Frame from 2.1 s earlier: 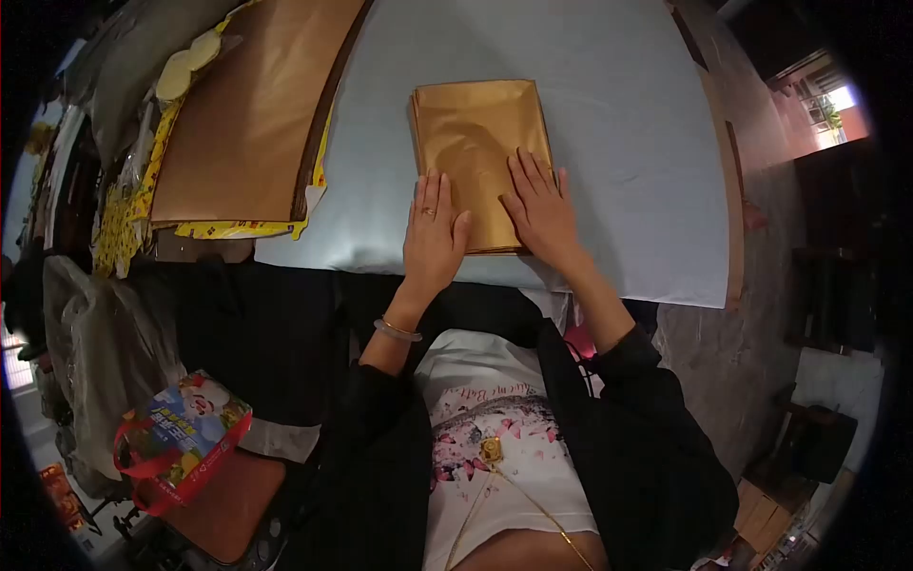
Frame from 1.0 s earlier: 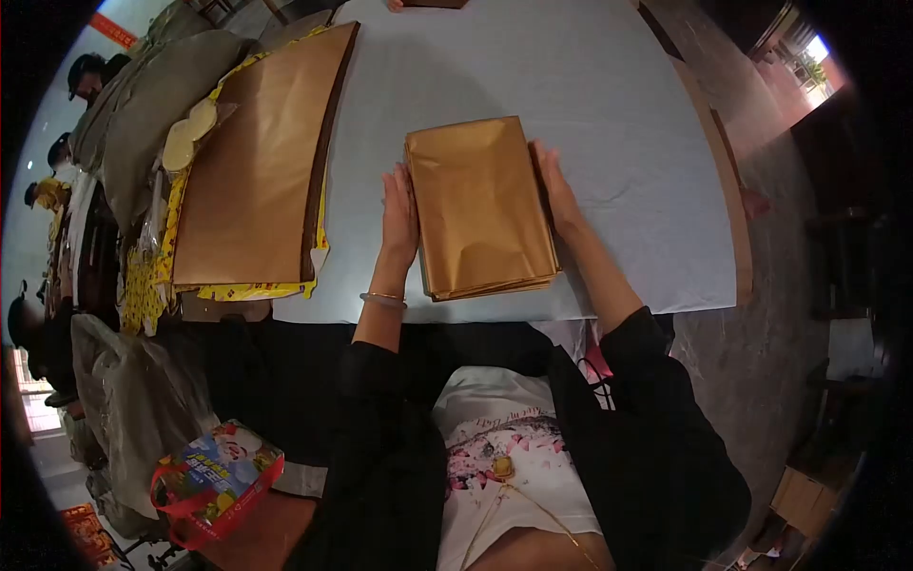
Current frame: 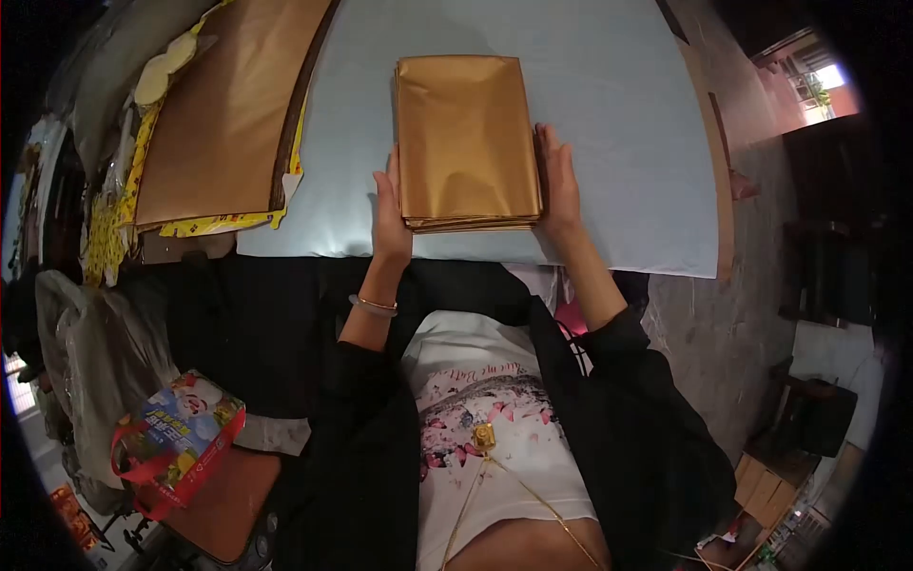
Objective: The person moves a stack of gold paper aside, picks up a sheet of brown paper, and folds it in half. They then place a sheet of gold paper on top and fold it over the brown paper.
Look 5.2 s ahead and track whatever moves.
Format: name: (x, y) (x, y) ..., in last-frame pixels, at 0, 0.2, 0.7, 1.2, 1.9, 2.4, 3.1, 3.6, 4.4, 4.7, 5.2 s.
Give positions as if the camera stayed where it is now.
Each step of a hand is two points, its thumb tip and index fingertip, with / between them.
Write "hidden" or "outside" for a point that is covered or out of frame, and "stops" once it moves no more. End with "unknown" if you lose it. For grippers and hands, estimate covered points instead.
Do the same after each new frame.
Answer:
stack of folded gold paper: (466, 141) (466, 141) (459, 143) (462, 142) (458, 141) (469, 138) (491, 133) (615, 114) (687, 85) (695, 81) (696, 77)
left hand: (372, 172)/(402, 147) (354, 187)/(368, 158) (483, 234)/(497, 226) (473, 211)/(489, 213) (380, 152)/(373, 132) (421, 150)/(402, 122) (417, 152)/(442, 148) (575, 112)/(577, 114) (665, 95)/(654, 77) (682, 96)/(666, 74) (683, 91)/(661, 73)
right hand: (569, 143)/(542, 125) (575, 132)/(548, 118) (422, 36)/(440, 55) (435, 45)/(455, 57) (557, 113)/(553, 108) (529, 138)/(534, 117) (565, 158)/(560, 154) (659, 149)/(656, 146) (718, 121)/(709, 119) (729, 123)/(716, 114) (738, 126)/(727, 115)

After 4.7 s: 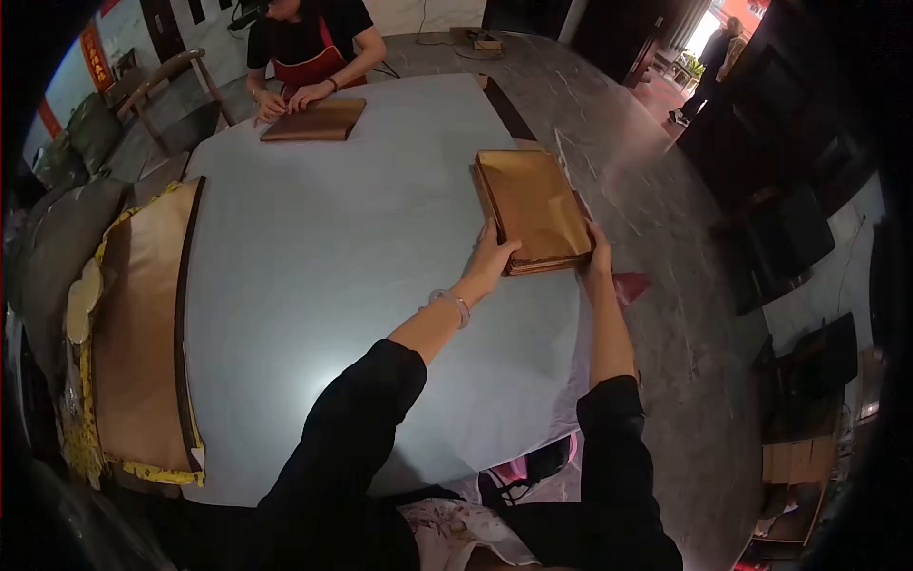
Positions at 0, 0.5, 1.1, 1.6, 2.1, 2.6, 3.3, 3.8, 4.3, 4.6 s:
stack of folded gold paper: (534, 208) (535, 201) (534, 206) (537, 197) (539, 190) (477, 237) stops
left hand: (519, 241)/(502, 214) (521, 233)/(498, 214) (303, 422)/(307, 404) (281, 454)/(286, 438) (259, 489)/(260, 476) (179, 501)/(175, 493) (166, 461)/(165, 452) (166, 468)/(163, 456) (160, 455)/(160, 448) (155, 453)/(156, 449)
right hand: (594, 224)/(579, 217) (605, 221)/(592, 210) (496, 274)/(565, 264) unknown

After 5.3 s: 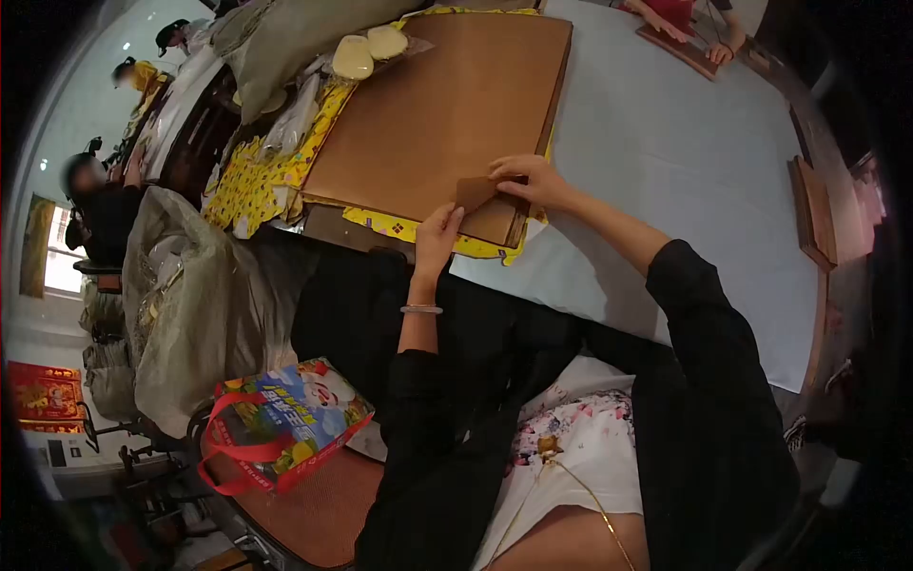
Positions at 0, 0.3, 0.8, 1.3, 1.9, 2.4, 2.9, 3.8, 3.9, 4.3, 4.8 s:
large gold sheet with brown back: (445, 117) (445, 117) (445, 117) (445, 117) (445, 117) (443, 114) (447, 111) (462, 84) (474, 64) (495, 8) (493, 103)
left hand: (461, 211)/(459, 207) (456, 203)/(456, 200) (456, 204)/(456, 202) (456, 210)/(453, 208) (460, 207)/(459, 203) (461, 205)/(458, 202) (467, 206)/(456, 186) (469, 130)/(487, 112) (521, 76)/(538, 57) unknown
right hand: (502, 187)/(497, 178) (524, 208)/(503, 201) (507, 196)/(507, 193) (493, 185)/(496, 180) (492, 182)/(494, 171) (490, 181)/(488, 169) (493, 177)/(493, 172) (568, 219)/(558, 215) (574, 224)/(562, 221) (590, 171)/(538, 176) (727, 144)/(711, 128)

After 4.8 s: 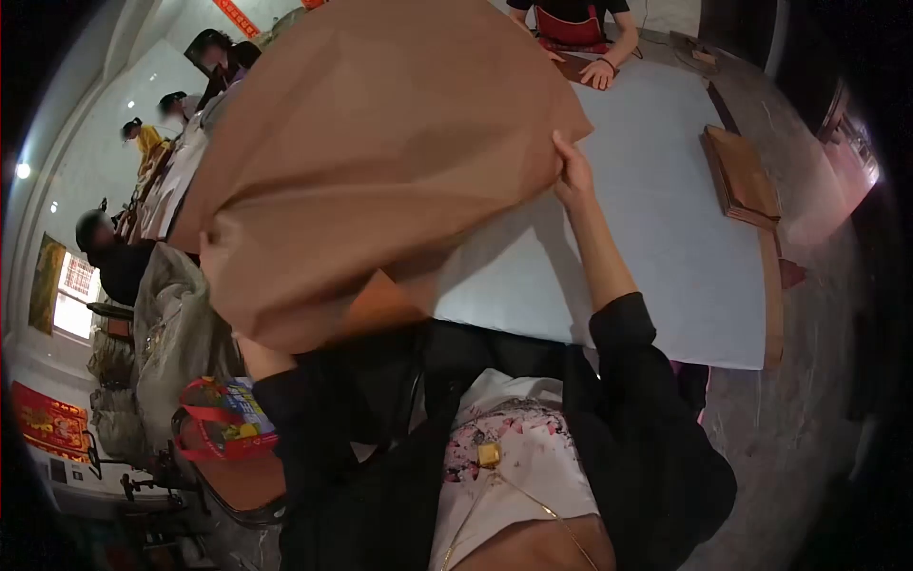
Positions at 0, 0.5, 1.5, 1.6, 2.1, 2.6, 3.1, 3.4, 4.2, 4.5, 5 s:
large gold sheet with brown back: (392, 164) (537, 240) (572, 247) (568, 248) (536, 244) (563, 249) (582, 271) (584, 273) (552, 250) (543, 243) (577, 240)
left hand: (210, 225)/(230, 205) (405, 335)/(415, 329) (414, 352)/(426, 352) (422, 356)/(438, 350) (429, 361)/(443, 365) (429, 354)/(444, 355) (427, 350)/(440, 350) (427, 351)/(439, 351) (427, 361)/(443, 370) (404, 368)/(415, 356) (430, 346)/(431, 329)
right hand: (556, 135)/(551, 128) (635, 161)/(669, 160) (661, 185)/(669, 176) (664, 184)/(669, 176) (668, 204)/(679, 191) (667, 349)/(682, 324) (668, 383)/(681, 353) (669, 369)/(668, 353) (684, 352)/(679, 350) (698, 348)/(693, 341) (707, 337)/(706, 331)

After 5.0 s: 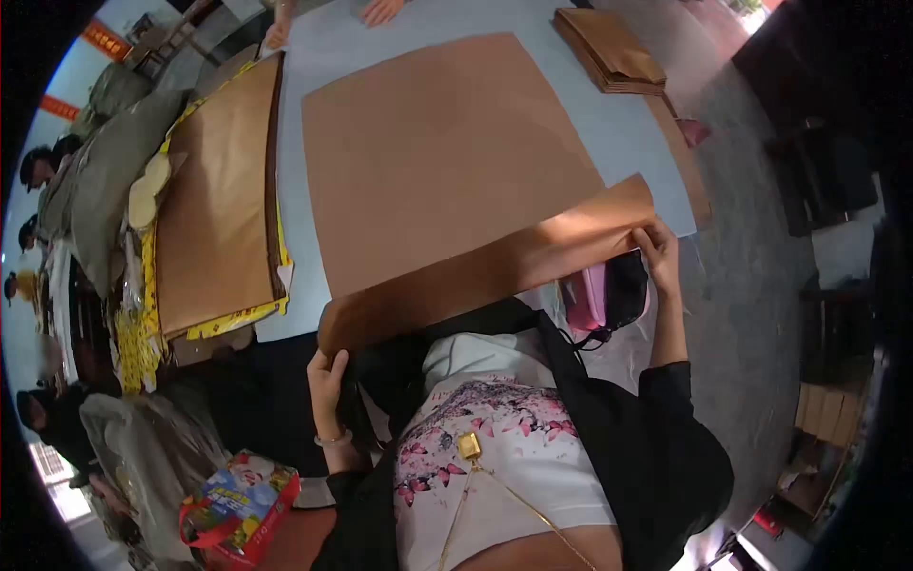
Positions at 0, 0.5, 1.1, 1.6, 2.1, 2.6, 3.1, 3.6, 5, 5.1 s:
large gold sheet with brown back: (449, 183) (471, 195) (488, 193) (470, 196) (455, 186) (458, 189) (463, 184) stops
left hand: (349, 358)/(341, 338) (318, 279)/(331, 294) (349, 285)/(349, 300) (338, 279)/(345, 283) (355, 286)/(349, 284) (352, 288)/(346, 284) (351, 288)/(347, 282) (352, 290)/(340, 284) stops
right hand: (636, 228)/(632, 220) (597, 164)/(590, 167) (635, 188)/(623, 201) (615, 186)/(615, 189) (600, 152)/(601, 160) (621, 179)/(615, 190) (616, 184)/(619, 189) stops

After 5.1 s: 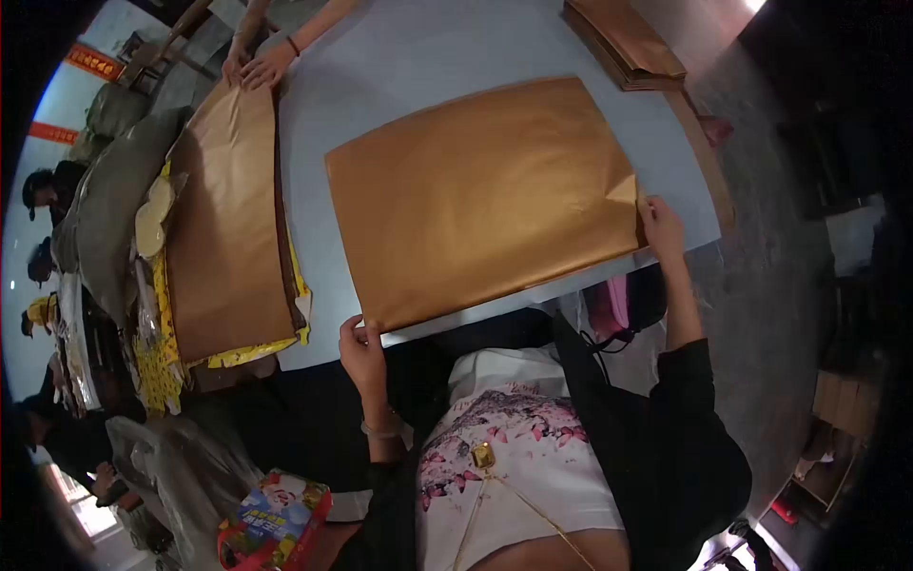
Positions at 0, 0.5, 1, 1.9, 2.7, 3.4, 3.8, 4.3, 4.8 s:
left hand: (374, 322)/(362, 318) (370, 318)/(361, 317) (370, 319)/(361, 318) (374, 318)/(361, 318) (377, 319)/(362, 317) (378, 319)/(366, 299) (390, 319)/(372, 301) stops

